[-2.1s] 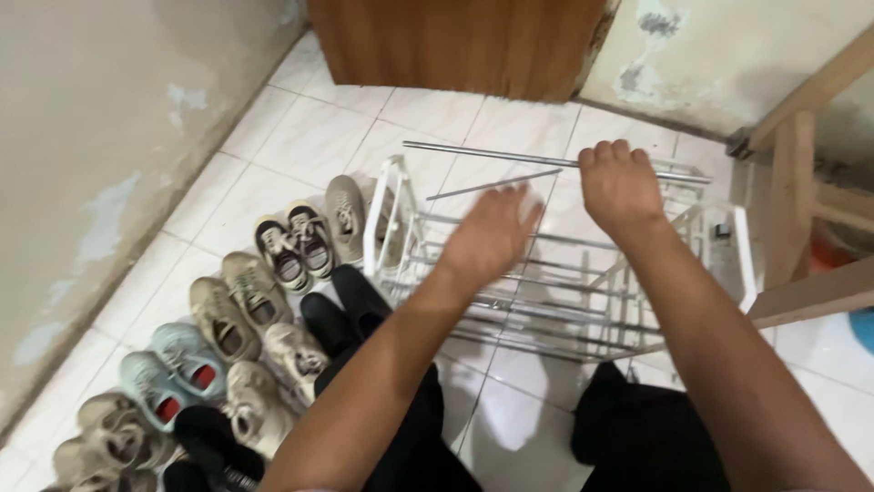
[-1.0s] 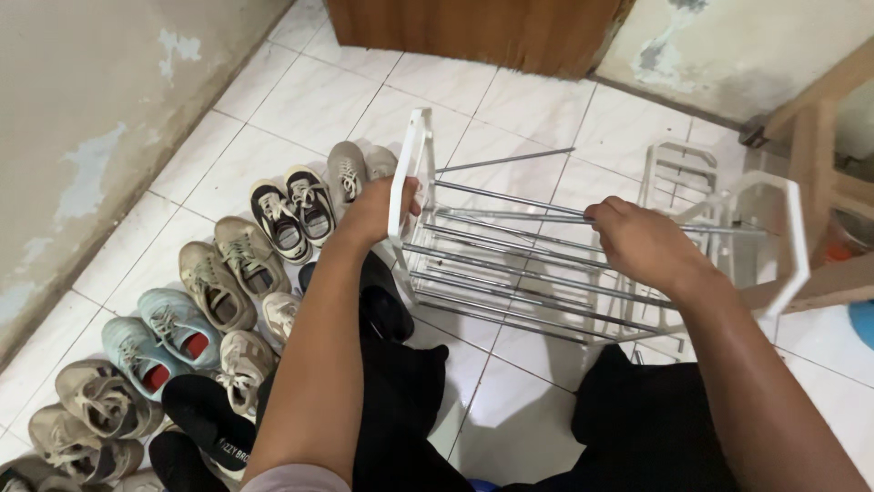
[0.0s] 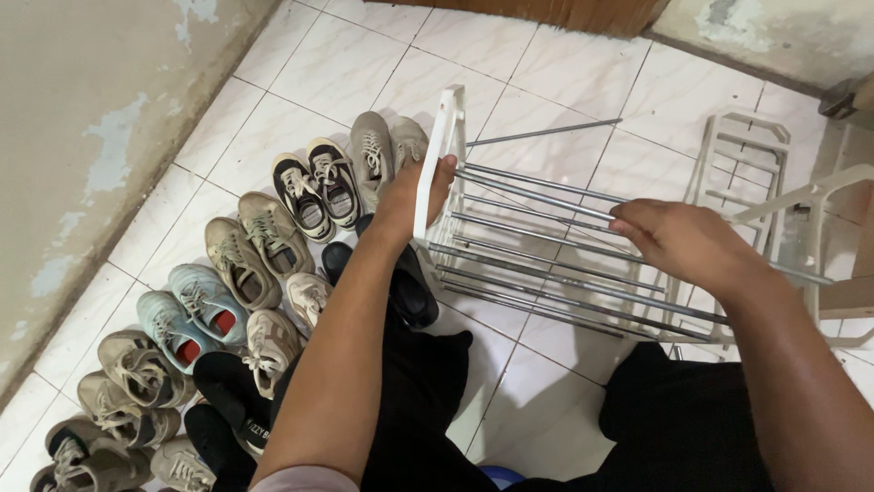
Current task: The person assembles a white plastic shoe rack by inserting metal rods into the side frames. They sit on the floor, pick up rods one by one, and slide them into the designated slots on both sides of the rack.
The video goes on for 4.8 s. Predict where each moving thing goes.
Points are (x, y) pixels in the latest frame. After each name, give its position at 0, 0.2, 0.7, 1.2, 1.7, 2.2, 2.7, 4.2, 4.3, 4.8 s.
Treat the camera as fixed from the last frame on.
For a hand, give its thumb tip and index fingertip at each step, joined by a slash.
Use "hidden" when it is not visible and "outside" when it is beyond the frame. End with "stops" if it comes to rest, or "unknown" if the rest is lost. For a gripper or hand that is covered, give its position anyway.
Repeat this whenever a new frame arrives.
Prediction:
metal rod: (643, 227) (641, 227) (643, 227) (633, 220) (636, 217) (634, 204) (628, 203) (634, 216) (638, 225) (615, 225)
left hand: (451, 155)/(446, 183) (449, 156)/(447, 181) (447, 158)/(447, 185) (450, 163)/(443, 189) (449, 167)/(450, 183) (445, 182)/(445, 176) (454, 177)/(453, 179) (475, 192)/(464, 178) (473, 191)/(462, 178) (451, 154)/(442, 180)
right hand: (613, 226)/(615, 220) (609, 226)/(609, 218) (617, 227)/(620, 224) (613, 221)/(617, 217) (621, 218)/(620, 218) (549, 197)/(572, 197) (519, 199)/(539, 196) (469, 186)/(475, 201) (475, 189)/(486, 210) (588, 229)/(598, 208)

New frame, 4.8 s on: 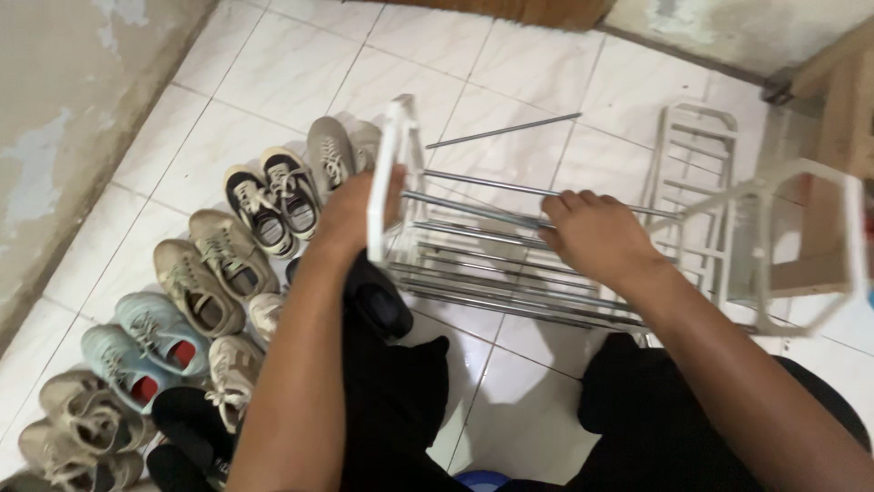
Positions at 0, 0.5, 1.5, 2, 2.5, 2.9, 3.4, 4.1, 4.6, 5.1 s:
white shoe rack with metal rods: (580, 249) (561, 251) (521, 232) (518, 229) (518, 234) (520, 234) (509, 236) (525, 231) stops
metal rod: (567, 232) (567, 234) (505, 217) (532, 201) (543, 206) (544, 207) (536, 207) (541, 208) stops
left hand: (402, 170)/(397, 194) (392, 202)/(363, 180) (651, 248)/(665, 221) (704, 227)/(677, 213) (730, 223)/(686, 223) (731, 225)/(688, 229) (733, 226)/(694, 225) (735, 226)/(700, 212) (675, 219)/(652, 221) (668, 222)/(652, 222)
right hand: (543, 234)/(552, 213) (828, 231)/(841, 234) (744, 228)/(732, 229) (742, 226)/(739, 235) (744, 226)/(749, 236) (745, 227)/(751, 234) (733, 237)/(738, 224) (748, 232)/(762, 224) (707, 223)/(756, 245) (703, 225)/(748, 252)

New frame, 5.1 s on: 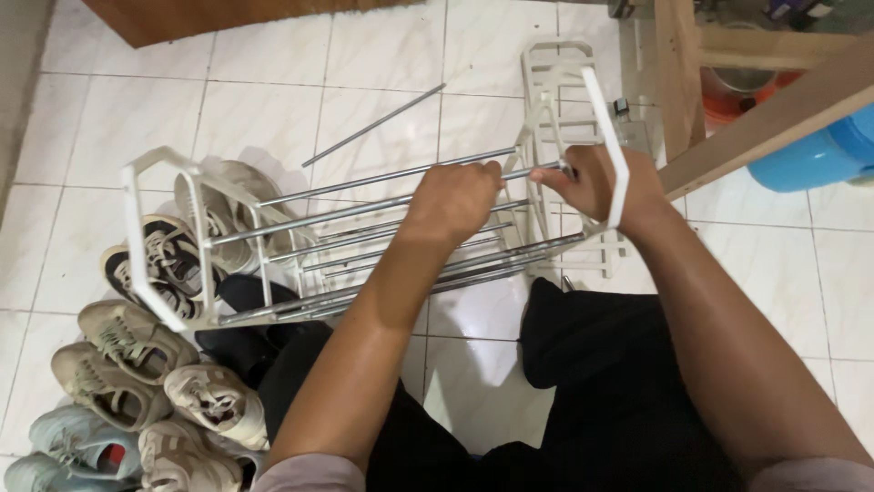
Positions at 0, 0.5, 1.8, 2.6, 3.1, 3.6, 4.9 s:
white shoe rack with metal rods: (389, 230) (399, 239) (399, 239) (399, 239) (399, 239) (399, 239) (443, 234)
metal rod: (388, 205) (369, 219) stops
metal rod: (374, 124) (374, 124) (354, 122) (373, 133) (354, 79) (334, 106) (415, 169)
left hand: (497, 184)/(486, 186) (361, 180)/(334, 168) (305, 144)/(299, 141) (304, 167)/(301, 160) (281, 127)/(287, 134) (245, 131)/(232, 104) (219, 199)/(217, 175)
right hand: (528, 176)/(582, 188) (680, 108)/(688, 100) (380, 118)/(379, 99) (388, 136)/(387, 132) (369, 75)/(366, 73) (373, 112)/(364, 102) (369, 186)/(355, 164)

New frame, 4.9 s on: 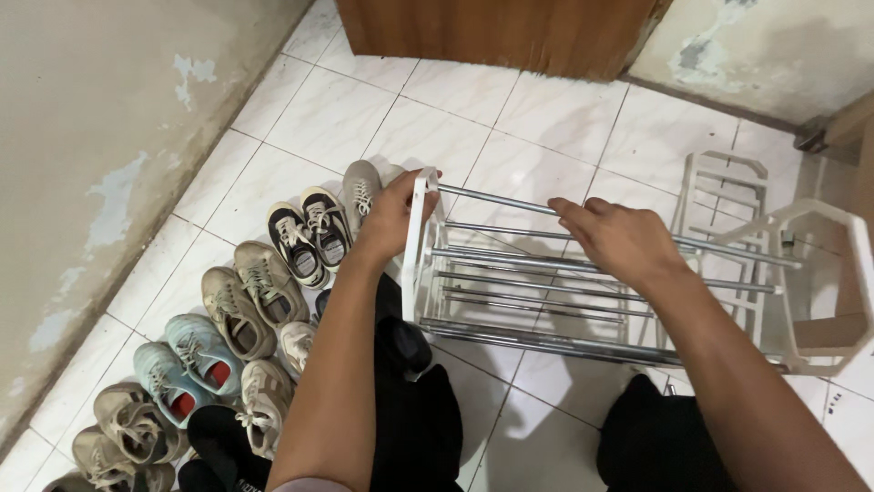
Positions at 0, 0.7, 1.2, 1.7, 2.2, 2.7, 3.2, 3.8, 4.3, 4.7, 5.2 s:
white shoe rack with metal rods: (594, 290) (604, 289) (614, 283) (611, 282) (613, 270) (612, 271) (605, 268) (606, 268) (608, 266) stops
metal rod: (615, 224) (610, 219) (622, 199) (614, 192) (598, 179) (596, 185) (580, 175) (579, 181) (569, 180) (580, 180) (569, 173)
left hand: (435, 194)/(436, 175) (440, 188)/(433, 191) (433, 199)/(440, 184) (428, 198)/(436, 178) (431, 197)/(439, 181) (430, 196)/(434, 187) stops
right hand: (566, 225)/(555, 202) (525, 216)/(513, 191) (479, 202)/(486, 193) (477, 199)/(479, 192) (472, 197)/(476, 192) (459, 192)/(473, 207) (444, 194)/(459, 193) (454, 199)/(465, 194) (456, 197)/(475, 194) (459, 195)/(478, 208) (469, 194)/(480, 183)

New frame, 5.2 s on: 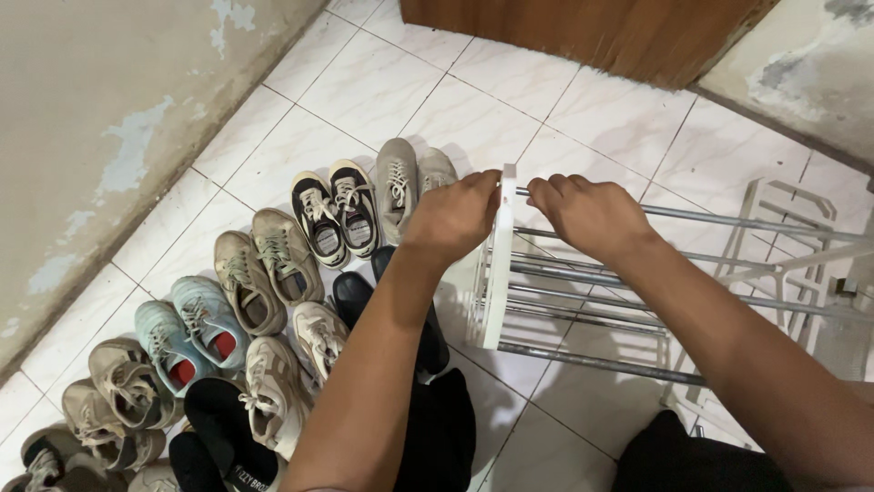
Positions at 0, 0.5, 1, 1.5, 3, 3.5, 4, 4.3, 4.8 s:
white shoe rack with metal rods: (669, 301) (667, 297) (675, 305) (696, 323) (666, 329) (659, 325) stops
metal rod: (696, 216) (698, 220) (707, 227) (803, 268) (708, 251) (717, 259) (710, 258) (704, 254) (715, 251)
left hand: (497, 193)/(492, 190) (495, 195)/(497, 184) (491, 188)/(493, 172) (624, 245)/(625, 203) (834, 318)/(873, 310) (839, 324)/(871, 318) (846, 326)/(861, 320) (843, 320)/(859, 314) (863, 326)/outside
right hand: (536, 204)/(549, 194) (524, 194)/(543, 211) (552, 210)/(560, 182) (767, 340)/(766, 298) outside outside outside outside outside

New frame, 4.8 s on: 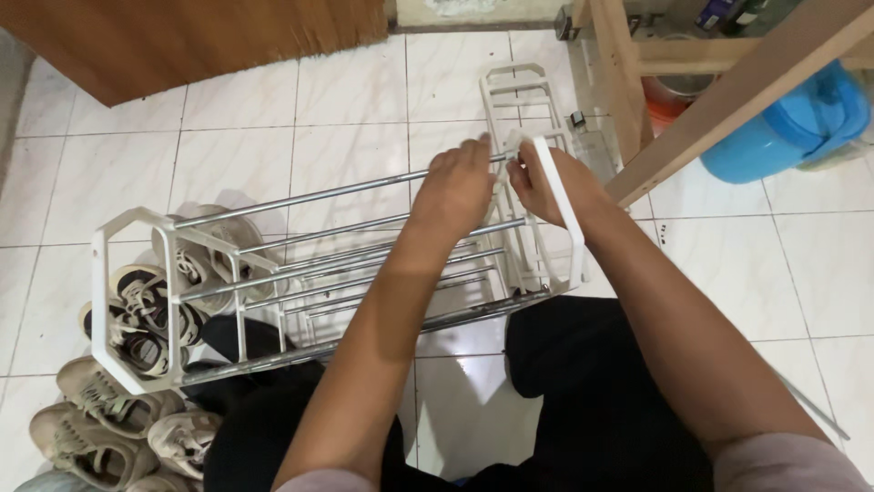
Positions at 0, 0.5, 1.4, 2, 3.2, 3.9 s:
white shoe rack with metal rods: (355, 267) (372, 246) (374, 204) (354, 143) (306, 116) (318, 118)
metal rod: (341, 190) (289, 39) stops
left hand: (490, 174)/(488, 138) (421, 332)/(399, 277) (379, 266)/(359, 259) (361, 161)/(342, 159) (408, 180)/(404, 141) (522, 291)/(515, 281)
right hand: (513, 167)/(528, 165) (620, 144)/(616, 141) (472, 260)/(455, 244) (449, 151)/(434, 141) (507, 191)/(503, 152) (631, 328)/(633, 312)

